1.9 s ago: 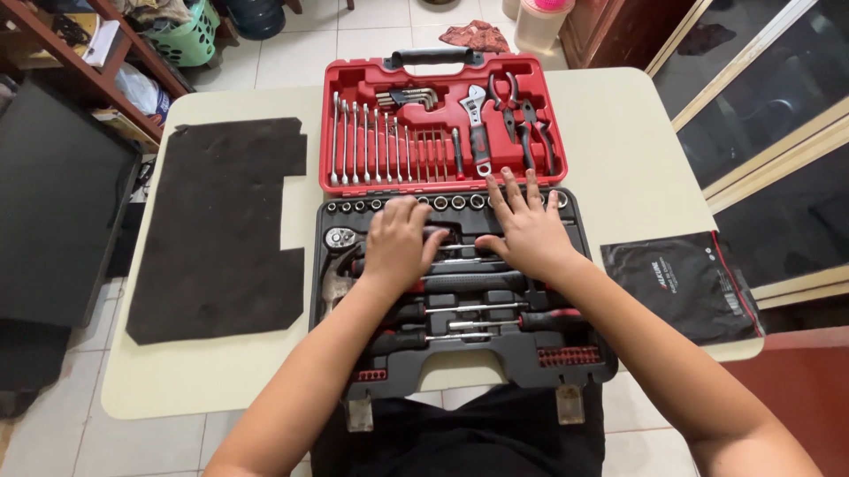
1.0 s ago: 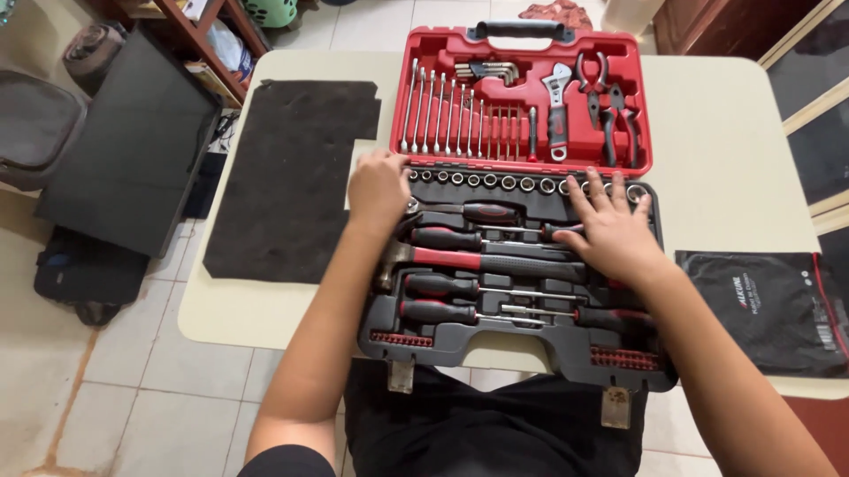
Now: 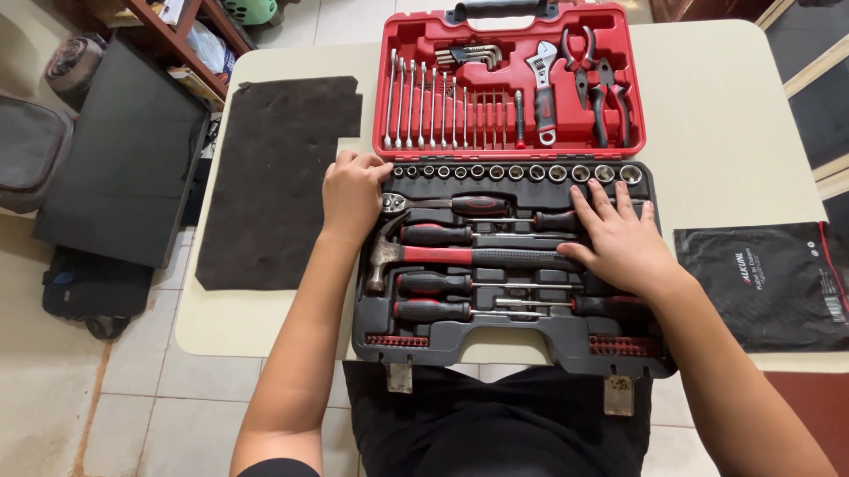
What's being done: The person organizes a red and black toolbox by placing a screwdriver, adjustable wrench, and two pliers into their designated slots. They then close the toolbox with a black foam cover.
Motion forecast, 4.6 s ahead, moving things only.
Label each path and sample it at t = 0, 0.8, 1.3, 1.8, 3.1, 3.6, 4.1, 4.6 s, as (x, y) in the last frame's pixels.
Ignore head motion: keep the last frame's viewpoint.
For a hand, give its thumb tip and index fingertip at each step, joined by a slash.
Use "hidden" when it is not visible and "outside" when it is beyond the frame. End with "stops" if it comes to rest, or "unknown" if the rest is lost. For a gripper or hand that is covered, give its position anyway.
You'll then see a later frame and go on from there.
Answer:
left hand: (380, 175)/(391, 172) (406, 170)/(407, 168) (417, 169)/(418, 175) (433, 171)/(431, 175) (468, 173)/(454, 178) (465, 179)/(459, 179) (480, 177)/(475, 178) (495, 177)/(494, 174)

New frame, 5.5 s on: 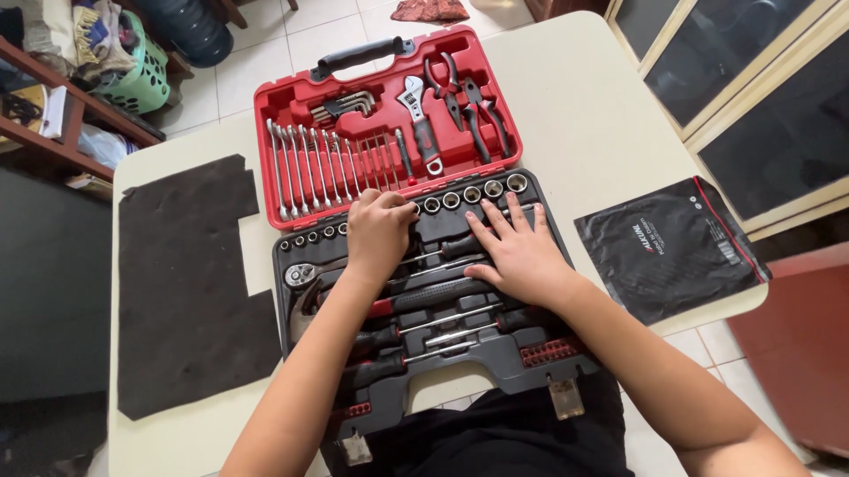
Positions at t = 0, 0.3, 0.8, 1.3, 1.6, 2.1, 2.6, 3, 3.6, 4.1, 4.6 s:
left hand: (415, 215)/(414, 212) (421, 216)/(415, 212) (441, 207)/(434, 208) (466, 202)/(459, 200) (475, 203)/(472, 191) (483, 192)/(472, 196) (455, 223)/(455, 193) (375, 280)/(367, 251) (319, 287)/(328, 271) (329, 285)/(330, 269) (294, 300)/(300, 277)
right hand: (467, 272)/(470, 218) (467, 271)/(470, 217) (468, 271)/(469, 218) (467, 272)/(469, 217) (466, 274)/(470, 218) (489, 224)/(490, 196) (482, 232)/(487, 194) (494, 229)/(508, 189) (491, 228)/(508, 186) (446, 287)/(431, 247) (396, 303)/(385, 259)

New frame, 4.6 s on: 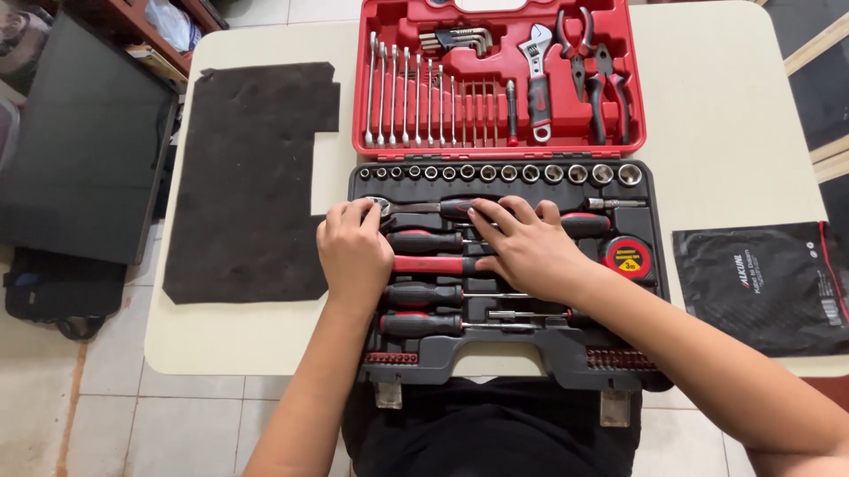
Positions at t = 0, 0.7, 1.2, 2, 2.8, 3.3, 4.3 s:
left hand: (366, 231)/(378, 209) (357, 230)/(359, 203) (357, 227)/(365, 210) (467, 263)/(463, 236) (494, 270)/(476, 227) (483, 256)/(475, 237) (452, 247)/(462, 243)
right hand: (474, 263)/(473, 216) (472, 266)/(472, 216) (472, 267)/(473, 218) (567, 267)/(573, 221) (572, 272)/(575, 228) (630, 258)/(612, 232) (619, 266)/(615, 252)

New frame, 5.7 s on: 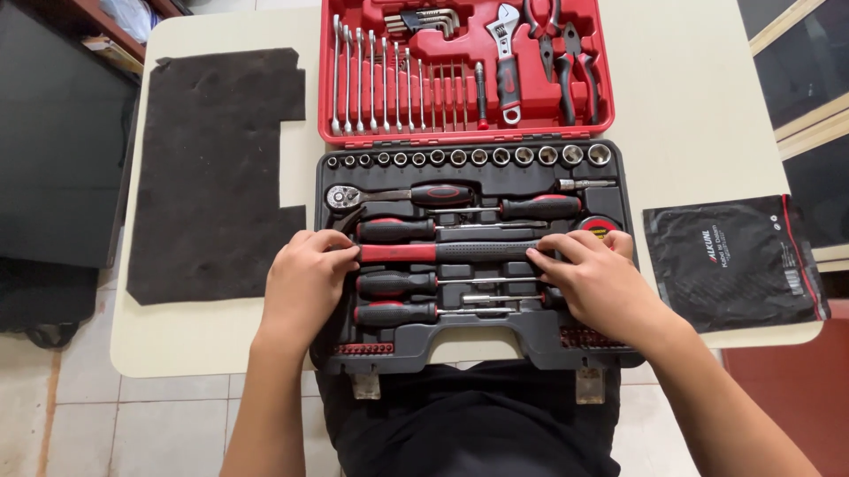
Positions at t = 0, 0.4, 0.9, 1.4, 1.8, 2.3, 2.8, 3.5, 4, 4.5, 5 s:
left hand: (353, 259)/(355, 259) (354, 259)/(355, 252) (367, 274)/(369, 263) (379, 284)/(383, 280) (384, 283)/(385, 271) (388, 286)/(391, 275) (417, 288)/(422, 282) (419, 278)/(422, 286) (412, 283)/(423, 280) (470, 295)/(483, 302) (502, 292)/(495, 301)
right hand: (544, 274)/(534, 263) (543, 280)/(532, 266) (540, 287)/(532, 270) (538, 301)/(529, 293) (537, 303)/(528, 290) (534, 305)/(529, 289) (527, 310)/(522, 289) (508, 305)/(509, 282) (511, 306)/(507, 285) (621, 306)/(585, 294) (608, 295)/(582, 299)

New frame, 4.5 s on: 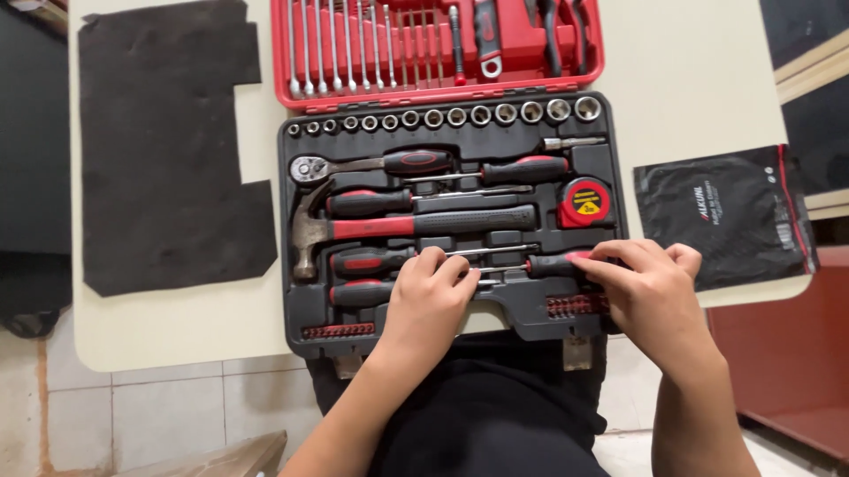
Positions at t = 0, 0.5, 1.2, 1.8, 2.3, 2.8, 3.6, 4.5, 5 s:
left hand: (451, 272)/(465, 279) (486, 266)/(478, 275) (374, 290)/(379, 281) (372, 286)/(385, 284) (370, 298)/(390, 288) (408, 281)/(408, 269) (399, 272)/(398, 263) (402, 128)/(382, 89) (400, 132)/(384, 88)
right hand: (610, 275)/(572, 264) (596, 264)/(569, 269) (556, 300)/(547, 286) (556, 291)/(534, 283) (535, 301)/(524, 286) (592, 121)/(584, 98) (546, 48)/outside (547, 39)/outside (541, 37)/outside

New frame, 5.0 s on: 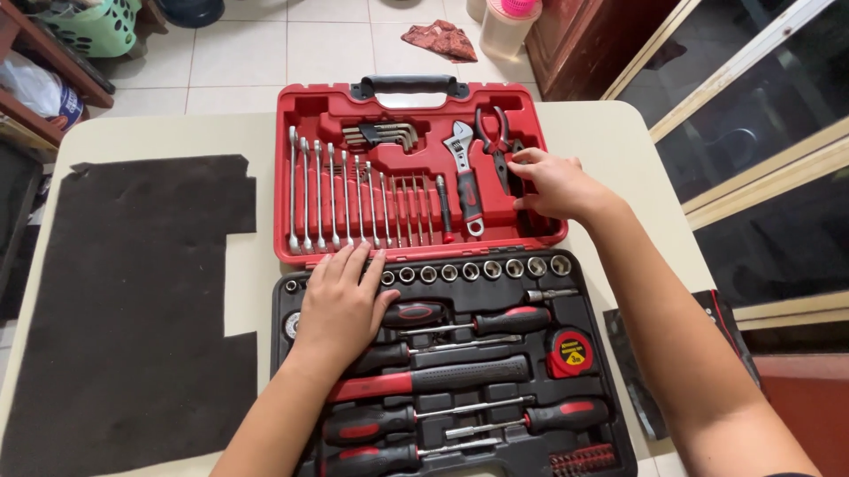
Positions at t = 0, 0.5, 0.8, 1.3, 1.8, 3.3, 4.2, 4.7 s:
right hand: (514, 205)/(506, 166) (520, 184)/(512, 160) (504, 164)/(500, 139) (505, 159)/(499, 147) (459, 197)/(450, 148) (417, 239)/(409, 188) (413, 233)/(400, 196) (394, 242)/(389, 194)

